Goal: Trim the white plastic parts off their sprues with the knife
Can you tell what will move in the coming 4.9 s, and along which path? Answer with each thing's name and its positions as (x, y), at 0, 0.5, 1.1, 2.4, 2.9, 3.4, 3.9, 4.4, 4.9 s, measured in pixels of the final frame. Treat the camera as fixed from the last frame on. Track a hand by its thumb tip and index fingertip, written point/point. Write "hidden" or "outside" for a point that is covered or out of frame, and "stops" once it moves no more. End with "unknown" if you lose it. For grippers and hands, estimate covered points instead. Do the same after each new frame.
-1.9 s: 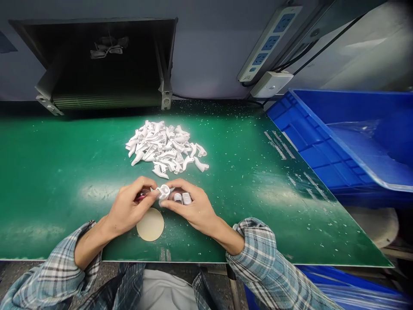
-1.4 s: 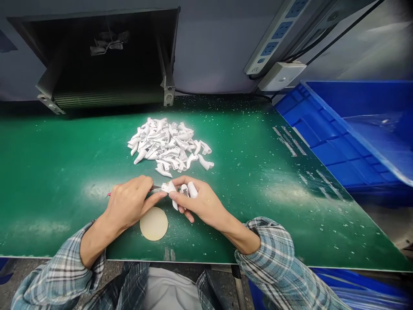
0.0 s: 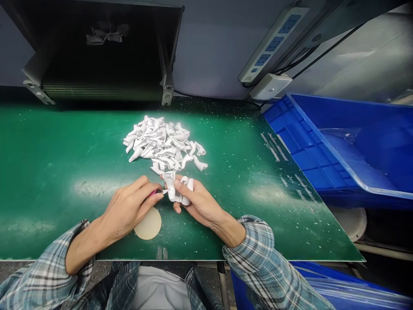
pink-handled trimming knife: (152, 194) (146, 182) (143, 192) (143, 206) (111, 163) (142, 192) (148, 201) (148, 205) (140, 194)
handful of white plastic parts: (179, 189) (176, 192) (172, 198) (175, 194) (181, 195) (186, 187) (187, 197) (188, 199) (180, 193)
curved white plastic part: hidden hidden hidden hidden (135, 152) (166, 186) (169, 196) (169, 198) (163, 194)
left hand: (158, 195)/(161, 191) (147, 183)/(147, 179) (150, 185)/(161, 180) (162, 207)/(142, 216) (134, 156)/(130, 155) (161, 192)/(160, 191) (166, 201)/(154, 206) (166, 203)/(149, 212) (156, 188)/(154, 191)
right hand: (173, 181)/(163, 185) (169, 184)/(159, 187) (167, 190)/(158, 190) (170, 191)/(158, 188) (177, 176)/(173, 183) (167, 191)/(164, 184) (172, 195)/(170, 190) (172, 196)/(171, 191) (161, 198)/(159, 186)

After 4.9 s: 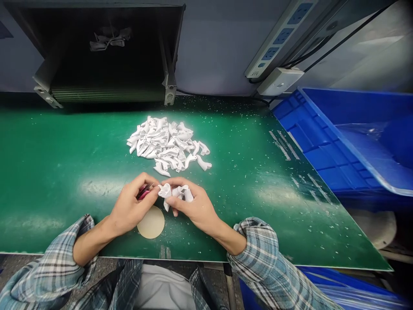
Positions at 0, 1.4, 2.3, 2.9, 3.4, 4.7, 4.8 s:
pink-handled trimming knife: (143, 194) (150, 186) (147, 181) (141, 188) (151, 189) (120, 145) (123, 145)
handful of white plastic parts: (183, 193) (183, 190) (179, 196) (176, 200) (178, 198) (184, 191) (185, 192)
curved white plastic part: (165, 194) (174, 185) (169, 191) (161, 195) (167, 192) hidden hidden
left hand: (159, 188)/(157, 190) (155, 190)/(160, 188) (150, 184)/(150, 179) (149, 185)/(160, 174) (167, 207)/(156, 190) (126, 146)/(128, 136) (130, 144)/(133, 138)
right hand: (164, 198)/(162, 186) (179, 178)/(169, 182) (173, 181)/(163, 191) (169, 193)/(158, 188) (172, 188)/(162, 186) (184, 176)/(173, 174) (182, 176)/(178, 180)

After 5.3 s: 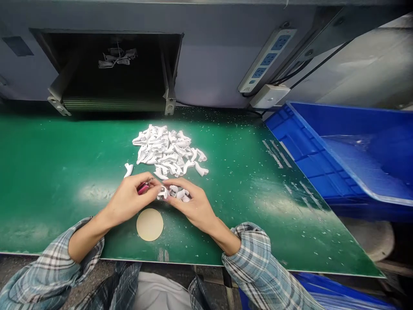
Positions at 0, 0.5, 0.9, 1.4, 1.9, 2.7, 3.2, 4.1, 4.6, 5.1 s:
pink-handled trimming knife: (143, 189) (154, 202) (155, 203) (148, 197) (136, 192) (150, 195) (156, 197) (134, 183) (143, 191) (149, 190)
handful of white plastic parts: (179, 194) (186, 198) (186, 198) (184, 197) (182, 195) (181, 196) (183, 195) (178, 199) stops
curved white plastic part: (162, 193) (172, 199) (171, 199) (168, 194) (169, 192) (170, 190) (173, 189) (166, 193) (164, 199) (167, 191)
left hand: (161, 187)/(160, 193) (169, 203)/(155, 209) (170, 205)/(155, 212) (165, 197)/(156, 201) (160, 193)/(149, 194) (162, 196)/(153, 198) (161, 198)/(165, 193) (147, 181)/(145, 180) (154, 190)/(160, 191) (150, 187)/(150, 192)
right hand: (165, 197)/(163, 186) (170, 197)/(169, 192) (169, 198)/(169, 192) (167, 197)/(167, 192) (168, 193)/(167, 191) (171, 188)/(166, 190) (176, 182)/(168, 189) (171, 186)/(159, 191) (170, 198)/(159, 197) (171, 191)/(164, 194)

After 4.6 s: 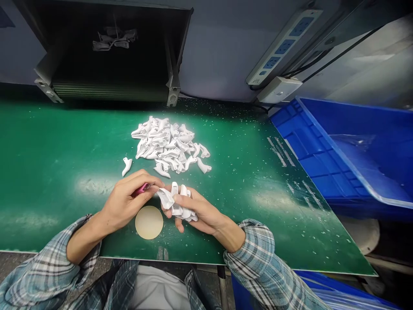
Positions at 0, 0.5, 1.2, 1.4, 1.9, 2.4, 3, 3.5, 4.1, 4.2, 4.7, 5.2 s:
pink-handled trimming knife: (142, 189) (149, 188) (154, 190) (151, 198) (116, 161) (127, 173) (146, 193) (150, 203) (145, 203) (143, 197) (130, 188) (129, 190)
handful of white plastic parts: (181, 203) (180, 200) (181, 199) (180, 198) (182, 194) (183, 191) (184, 195) (187, 200) (185, 199) (182, 197) stops
curved white plastic part: (165, 198) (169, 189) (168, 192) (167, 194) hidden hidden hidden hidden hidden hidden hidden hidden
curved white plastic part: (127, 165) (127, 165) (127, 165) (127, 165) (127, 166) (147, 176) (163, 193) (166, 199) (165, 197) stops
left hand: (154, 188)/(161, 189) (149, 185)/(150, 189) (170, 206)/(150, 196) (168, 208)/(148, 204) (125, 160)/(125, 157) (145, 176)/(141, 171) (164, 201)/(152, 196) (165, 206)/(146, 210) (162, 204)/(146, 210) (158, 196)/(154, 198) (155, 194)/(143, 191) (158, 194)/(141, 196)
right hand: (172, 197)/(159, 194) (174, 189)/(165, 192) (173, 189)/(167, 194) (171, 195)/(165, 197) (176, 187)/(166, 178) (169, 188)/(167, 182) (165, 199)/(164, 189) (169, 203)/(169, 193) (165, 204)/(166, 193) (163, 204)/(165, 192) (164, 199)/(163, 189) (164, 201)/(164, 190)

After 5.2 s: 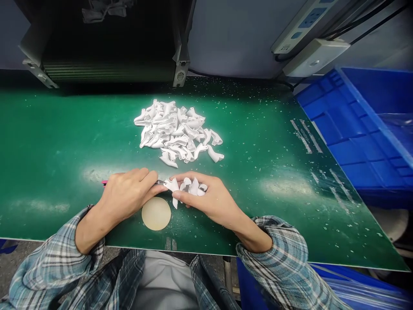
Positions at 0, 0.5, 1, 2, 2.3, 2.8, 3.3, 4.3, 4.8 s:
pink-handled trimming knife: (133, 183) (152, 184) (160, 189) (147, 190) (149, 183) (155, 182) (158, 185) hidden hidden
handful of white plastic parts: (190, 187) (191, 186) (193, 187) (188, 186) (181, 197) (185, 193) (187, 192) outside hidden
curved white plastic part: (173, 189) (175, 185) (181, 183) (173, 180) (167, 197) (171, 186) (173, 187) hidden hidden
left hand: (164, 186)/(147, 188) (163, 188)/(155, 187) (163, 192)/(169, 187) (165, 185)/(161, 181) (155, 179)/(165, 172) (172, 200)/(161, 182) (173, 201)/(155, 192) unknown
right hand: (172, 194)/(171, 182) (175, 189)/(170, 178) (184, 182)/(173, 174) (179, 186)/(171, 168) (175, 191)/(161, 183) (179, 187)/(164, 179) (180, 189)/(164, 182) outside unknown

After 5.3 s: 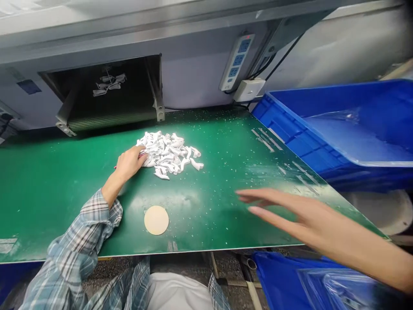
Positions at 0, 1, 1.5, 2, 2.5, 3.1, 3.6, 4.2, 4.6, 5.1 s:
pink-handled trimming knife: (127, 162) (153, 188) (156, 197) (154, 199) (149, 186) (139, 190) (151, 188) (159, 188) (141, 175) (148, 182)
curved white plastic part: (143, 153) (167, 183) (172, 192) (171, 190) (167, 182) (171, 187) (170, 182) (170, 180) (166, 187) (166, 187)
left hand: (147, 156)/(146, 152) (167, 187)/(161, 182) (170, 196)/(160, 203) (169, 197)/(155, 206) (160, 187)/(157, 183) (165, 188)/(151, 194) (161, 187)/(156, 191) (161, 189)/(165, 186) (148, 179)/(148, 175) (152, 181)/(159, 174)
right hand: (236, 206)/(222, 193) (166, 186)/(161, 178) (170, 189)/(166, 183) (169, 188)/(165, 184) (167, 185)/(166, 182) (166, 186)/(169, 187) (171, 179)/(169, 182) (172, 175)/(170, 185) (168, 181)/(163, 188) (169, 182)/(164, 182)

